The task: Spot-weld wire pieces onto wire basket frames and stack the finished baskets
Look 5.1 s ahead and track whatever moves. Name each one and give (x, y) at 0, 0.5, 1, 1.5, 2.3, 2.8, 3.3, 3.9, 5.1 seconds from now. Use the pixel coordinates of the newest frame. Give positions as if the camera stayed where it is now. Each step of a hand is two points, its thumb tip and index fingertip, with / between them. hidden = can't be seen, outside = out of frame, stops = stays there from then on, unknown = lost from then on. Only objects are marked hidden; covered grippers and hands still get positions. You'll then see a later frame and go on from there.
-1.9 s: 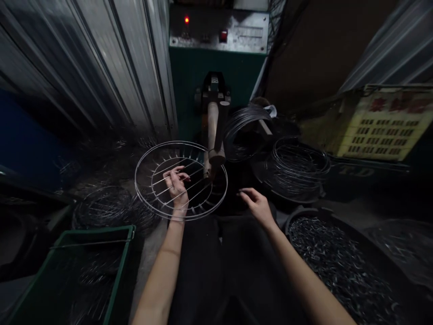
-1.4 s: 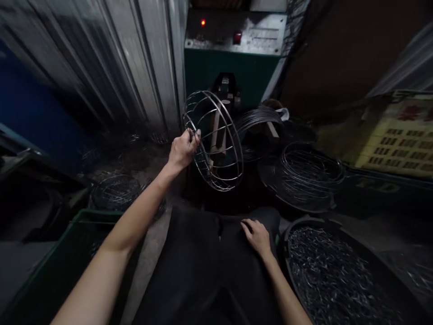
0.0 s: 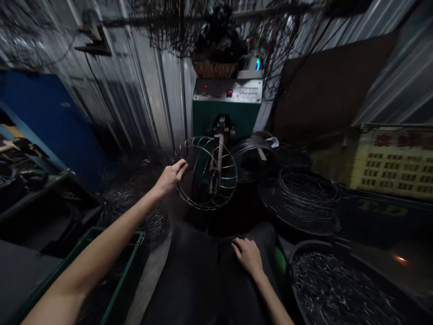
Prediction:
round wire basket: (207, 172) (66, 305) hidden hidden hidden hidden hidden hidden hidden
round wire basket frame: hidden hidden hidden (119, 213) (165, 233) (222, 258) (228, 254) (220, 248) (215, 213)
left hand: (187, 166)/(186, 172) (55, 306)/(54, 310) outside (131, 214)/(131, 211) unknown
right hand: (234, 244)/(232, 245) (233, 250)/(238, 246) (225, 257)/(233, 260) (230, 263)/(233, 262) (319, 284)/(315, 277) (328, 291)/(329, 296) (268, 286)/(267, 286) (223, 254)/(218, 244) (218, 219)/(211, 215)

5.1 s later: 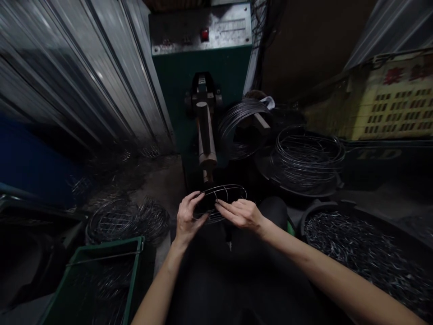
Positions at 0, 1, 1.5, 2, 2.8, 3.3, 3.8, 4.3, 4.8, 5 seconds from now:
round wire basket frame: (219, 202) (213, 195) (219, 201) (224, 207) (226, 211) (220, 214) (220, 209) (220, 213) stops
left hand: (206, 211)/(203, 194) (202, 199)/(200, 185) unknown
right hand: (224, 209)/(215, 206) (220, 198)/(211, 197) (289, 213)/(282, 206) (331, 224)/(335, 228) (234, 218)/(221, 212) (240, 224)/(233, 218) (270, 243)/(266, 242) (230, 217)/(217, 213) (223, 222)/(216, 215) (223, 215)/(218, 206)

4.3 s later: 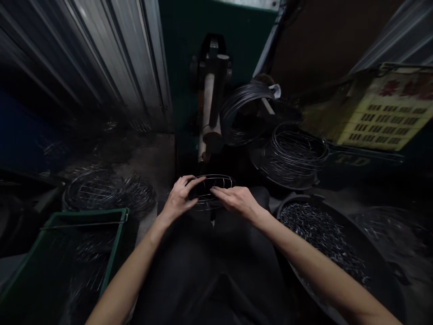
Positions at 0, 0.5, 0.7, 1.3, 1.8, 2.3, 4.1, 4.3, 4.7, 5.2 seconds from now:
round wire basket frame: (210, 191) (208, 189) (209, 190) (208, 190) (210, 183) (209, 178) hidden hidden (214, 194) (212, 191)
left hand: (195, 197)/(204, 179) (193, 194)/(199, 176) (194, 195)/(200, 177) (194, 195)/(198, 177) (194, 189)/(198, 172) (193, 184)/(197, 166) unknown
right hand: (220, 196)/(208, 191) (215, 198)/(208, 191) (214, 193)/(210, 184) (213, 193)/(206, 191) (215, 186)/(207, 186) (215, 181)/(207, 180) (311, 238)/(308, 234) (307, 226)/(303, 218) (227, 200)/(223, 192) (221, 193)/(213, 190)

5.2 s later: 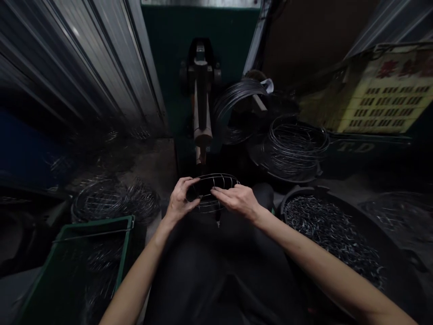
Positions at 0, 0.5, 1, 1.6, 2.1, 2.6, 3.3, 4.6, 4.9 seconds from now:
round wire basket frame: (212, 192) (210, 188) (208, 184) (205, 179) (204, 174) (204, 174) (219, 204) (211, 186) (210, 183)
left hand: (198, 196)/(198, 180) (193, 195)/(193, 180) (193, 191)/(192, 176) (192, 186)/(190, 171) (191, 180)/(189, 167) (192, 186)/(181, 168) (206, 207)/(203, 190) (201, 193)/(198, 177) (200, 189)/(197, 173)
right hand: (220, 193)/(212, 191) (216, 192)/(208, 191) (215, 189)/(206, 188) (213, 182)/(204, 182) (211, 178)/(203, 177) (283, 212)/(282, 206) (311, 237)/(311, 232) (216, 189)/(208, 187) (216, 185)/(208, 183)

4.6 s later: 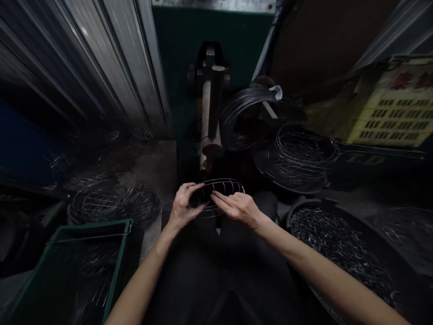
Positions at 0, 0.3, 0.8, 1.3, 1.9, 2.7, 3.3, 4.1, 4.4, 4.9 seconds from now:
round wire basket frame: (216, 196) (215, 192) (212, 189) (210, 184) (205, 184) (217, 200) (217, 203) (213, 193) (210, 188) (208, 184)
left hand: (204, 202)/(203, 185) (204, 198)/(201, 181) (200, 195)/(199, 178) (198, 187)/(198, 172) (189, 195)/(177, 177) (196, 206)/(198, 188) (198, 207)/(208, 189) (193, 200)/(199, 182) (193, 195)/(198, 178) (191, 189)/(196, 172)
right hand: (221, 200)/(213, 197) (221, 195)/(213, 193) (220, 195)/(207, 192) (216, 187)/(206, 185) (304, 260)/(300, 254) (274, 237)/(271, 236) (219, 207)/(215, 198) (215, 198)/(210, 195) (213, 194)/(208, 189) (211, 187)/(205, 184)

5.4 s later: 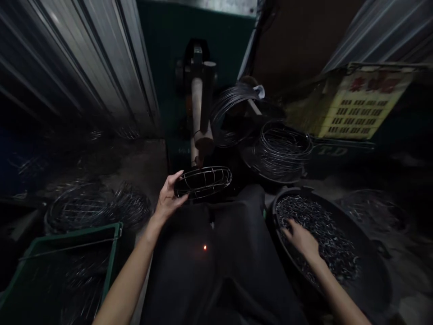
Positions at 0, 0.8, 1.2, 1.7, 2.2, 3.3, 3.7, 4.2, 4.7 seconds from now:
round wire basket frame: (203, 181) (210, 185) (212, 190) (209, 187) (206, 182) (205, 186) (204, 188) (214, 188) (209, 187)
left hand: (188, 190)/(181, 170) (195, 192)/(196, 174) (196, 194)/(201, 176) (196, 192)/(197, 174) (192, 189)/(193, 172) (188, 193)/(177, 173) (190, 194)/(182, 175) (201, 192)/(204, 176) (199, 192)/(200, 176)
right hand: (282, 224)/(281, 220) (260, 218)/(257, 215) (221, 195)/(217, 189) (213, 188)/(205, 186) (211, 185)/(204, 183) (287, 241)/(285, 240) (299, 241)/(296, 241) (222, 195)/(217, 187) (211, 189)/(208, 188)

